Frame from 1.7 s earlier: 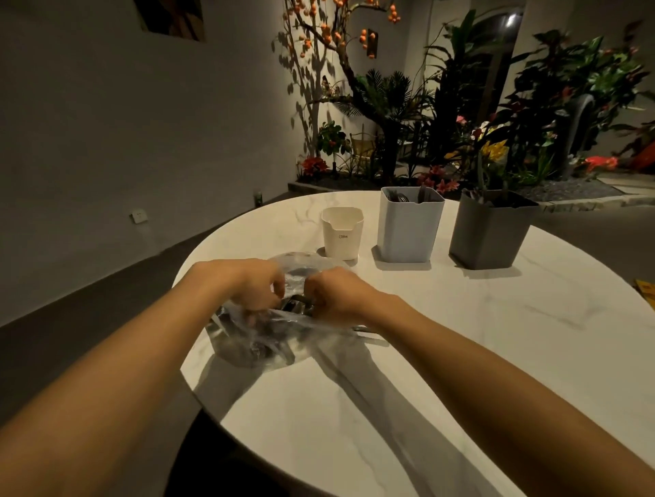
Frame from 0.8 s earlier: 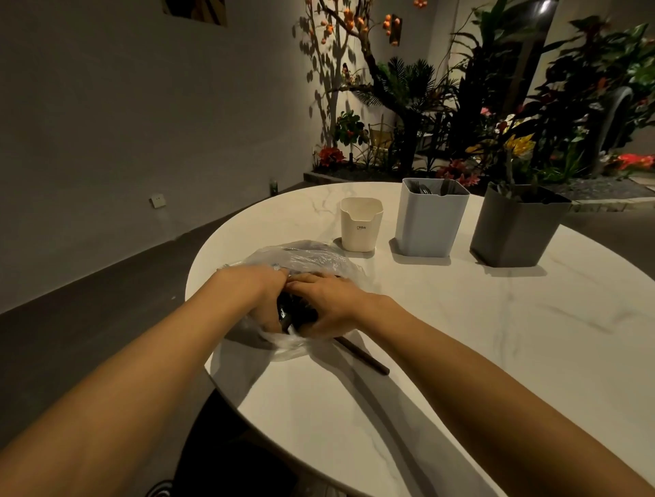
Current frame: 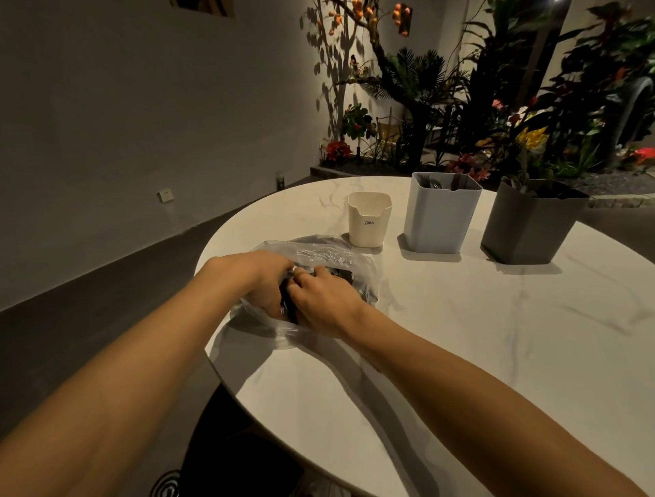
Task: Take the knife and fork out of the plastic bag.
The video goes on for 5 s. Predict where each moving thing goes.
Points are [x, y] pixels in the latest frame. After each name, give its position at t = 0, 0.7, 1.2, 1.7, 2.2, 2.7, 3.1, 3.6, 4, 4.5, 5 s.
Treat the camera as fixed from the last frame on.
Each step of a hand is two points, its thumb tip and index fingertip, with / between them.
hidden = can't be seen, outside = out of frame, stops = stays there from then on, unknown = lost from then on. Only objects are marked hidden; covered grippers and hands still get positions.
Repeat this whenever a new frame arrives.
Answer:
clear plastic bag of cutlery: [305, 282] [302, 282] [303, 279] [302, 280] [302, 279] [305, 276] [301, 272] [298, 275] [300, 274] [291, 269] [314, 281]
bunch of metal knives and forks: [297, 297] [300, 293] [293, 293] [286, 295] [287, 293] [294, 284] [298, 282] [314, 273] [345, 254] [373, 249] [386, 257]
left hand: [284, 318]/[299, 285] [290, 306]/[292, 285] [272, 317]/[282, 291] [271, 318]/[282, 285] [275, 318]/[281, 280] [281, 312]/[295, 274] [281, 304]/[299, 269] [296, 287]/[300, 279] [320, 256]/[317, 270] [351, 270]/[364, 286] [374, 257]/[387, 285]
right hand: [307, 312]/[303, 291] [301, 314]/[308, 287] [290, 305]/[282, 270] [287, 307]/[281, 275] [281, 307]/[286, 284] [285, 303]/[283, 281] [302, 294]/[287, 262] [322, 265]/[316, 254] [355, 228]/[348, 217] [377, 216]/[373, 211] [394, 222]/[388, 219]

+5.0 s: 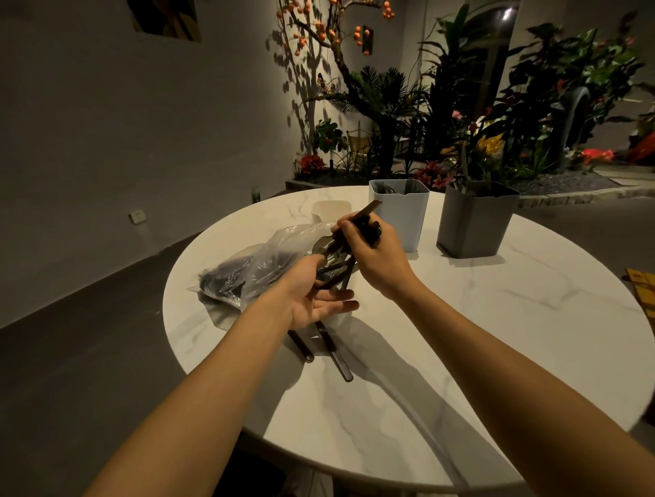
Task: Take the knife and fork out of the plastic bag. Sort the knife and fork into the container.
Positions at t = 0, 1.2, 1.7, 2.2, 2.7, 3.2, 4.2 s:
bunch of metal knives and forks: [340, 256] [385, 306] [397, 311] [430, 307] [453, 323] [467, 325] [501, 310]
metal fork: hidden hidden [366, 252] [402, 257] [404, 265] [412, 262] [440, 234]
left hand: [330, 257]/[344, 282] [405, 262]/[416, 287] [406, 269]/[427, 286] [430, 263]/[450, 272] [452, 283]/[467, 289] [465, 280]/[489, 292] [507, 259]/[521, 269]
right hand: [343, 224]/[339, 222] [376, 338]/[363, 309] [386, 356]/[375, 319] [440, 339]/[439, 282] [467, 271]/[451, 295] [480, 266]/[473, 280] [521, 250]/[523, 262]

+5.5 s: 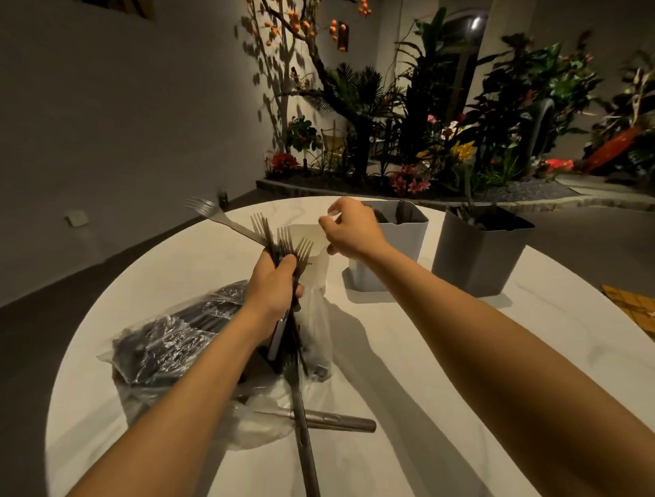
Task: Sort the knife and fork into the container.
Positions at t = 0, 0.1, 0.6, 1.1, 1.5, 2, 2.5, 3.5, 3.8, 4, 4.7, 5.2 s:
bunch of metal knives and forks: [283, 287] [283, 288] [294, 287] [328, 288] [355, 277] [372, 280] [381, 280] [378, 275] [379, 277] [370, 277] [365, 276] [378, 278]
metal fork: hidden hidden [312, 248] [415, 203] [436, 173] hidden hidden hidden hidden hidden hidden hidden
metal fork: [233, 224] [230, 226] [239, 219] [291, 205] [322, 198] [346, 203] [426, 167] hidden hidden hidden hidden hidden
metal fork: hidden hidden hidden hidden hidden hidden hidden hidden [398, 230] [418, 205] [430, 167] hidden
metal fork: hidden hidden hidden hidden hidden hidden hidden hidden hidden [377, 247] [376, 250] [395, 253]
left hand: [290, 255]/[297, 257] [289, 258]/[296, 259] [302, 248]/[312, 248] [347, 248]/[354, 257] [375, 241]/[379, 249] [392, 253]/[394, 261] [411, 252]/[408, 261] [399, 234]/[406, 241] [403, 233]/[409, 243] [385, 229]/[396, 235] [383, 233]/[389, 245] [399, 235]/[403, 252]
right hand: [323, 214]/[329, 210] [314, 224]/[323, 216] [306, 247]/[312, 264] [460, 158]/[454, 166] [460, 153]/[454, 146] [410, 180]/[402, 180] [422, 141]/[424, 166] [387, 217]/[393, 220] [402, 210]/[396, 227] [444, 164]/[432, 179] [470, 119]/[460, 122] [403, 202]/[402, 215]

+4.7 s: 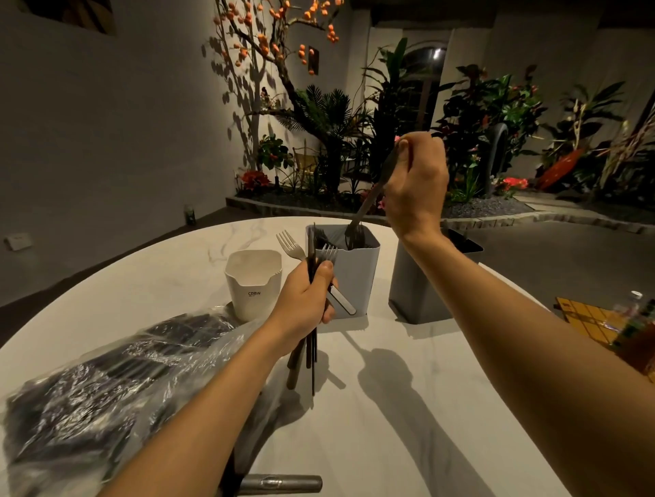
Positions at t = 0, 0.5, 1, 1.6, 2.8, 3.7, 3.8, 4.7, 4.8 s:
bunch of metal knives and forks: [310, 307] [323, 311] [314, 298] [305, 296] [327, 276] [304, 273] [302, 274] [330, 287] [345, 282]
metal fork: [322, 279] [341, 282] [350, 245] [350, 236] hidden hidden hidden hidden hidden
metal fork: hidden hidden hidden hidden [340, 239] [363, 198] [356, 214] hidden hidden
left hand: [328, 261]/[336, 273] [343, 264]/[349, 281] [326, 256]/[336, 265] [314, 257]/[324, 255] [336, 238]/[346, 232] [315, 236]/[324, 231] [315, 238]/[325, 232] [333, 248]/[344, 264] [352, 241]/[365, 251]
right hand: [408, 146]/[400, 149] [350, 228]/[350, 241] [347, 216]/[349, 227] [361, 232]/[362, 229] [333, 240]/[326, 227] [365, 198]/[364, 198] [360, 219]/[355, 214] [347, 298]/[342, 282] [351, 293]/[346, 287]

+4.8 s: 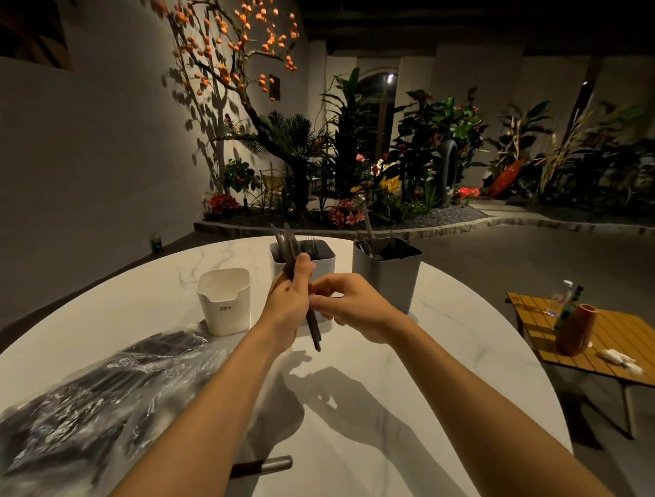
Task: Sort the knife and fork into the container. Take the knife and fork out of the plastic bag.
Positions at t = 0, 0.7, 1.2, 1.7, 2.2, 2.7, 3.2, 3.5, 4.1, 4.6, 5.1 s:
clear plastic bag of cutlery: [107, 412] [107, 412] [107, 412] [107, 412] [107, 412] [107, 412] [107, 412] [134, 445] [154, 415] [146, 410] [145, 404]
bunch of metal knives and forks: [299, 287] [391, 196] [385, 231] [380, 244] stops
dark-handled metal fork: hidden hidden hidden hidden hidden hidden [210, 485] [209, 493] [210, 406] [193, 351] [164, 371]
left hand: [304, 253]/[318, 261] [396, 179]/[405, 190] [387, 220]/[371, 204] [376, 229]/[361, 206] [372, 225]/[371, 222] [374, 222]/[373, 218] [295, 318]/[296, 328] [211, 405]/[217, 408] [124, 445]/[160, 381] [160, 407]/[125, 368] [110, 361]/[102, 358]
right hand: [307, 296]/[303, 293] [387, 209]/[384, 208] [387, 242]/[392, 240] [398, 249]/[394, 243] [399, 248]/[391, 242] [403, 244]/[393, 243] [303, 339]/[294, 343] [199, 452]/[229, 440] [221, 436]/[220, 432] [207, 370]/[209, 366] [186, 393]/[196, 397]

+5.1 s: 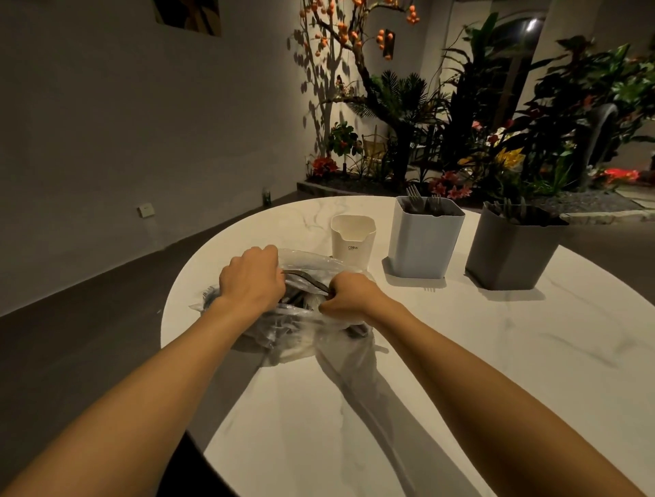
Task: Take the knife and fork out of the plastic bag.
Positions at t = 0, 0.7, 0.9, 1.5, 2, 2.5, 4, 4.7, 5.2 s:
clear plastic bag of cutlery: [285, 310] [282, 310] [283, 311] [279, 316] [281, 316] [282, 316] [272, 301] [298, 311] [290, 301]
dark-handled metal fork: [315, 283] [310, 275] [311, 273] [302, 273] [309, 269] [310, 270] hidden hidden hidden
thick bunch of metal cutlery: hidden hidden hidden [311, 300] [317, 299] [317, 300] [336, 285] [404, 301] [446, 285]
left hand: [278, 267]/[272, 264] [281, 266]/[276, 264] [282, 267]/[275, 263] [274, 269]/[273, 263] [279, 276]/[278, 267] [285, 280]/[282, 264] [318, 345]/[297, 263] [325, 301]/[319, 266] [460, 258]/[400, 251]
right hand: [327, 305]/[336, 309] [295, 287]/[321, 292] [314, 292]/[325, 297] [307, 291]/[313, 298] [314, 294]/[314, 297] [302, 296]/[302, 299] [323, 280]/[319, 286] [385, 313]/[379, 312] [418, 289]/[418, 288]

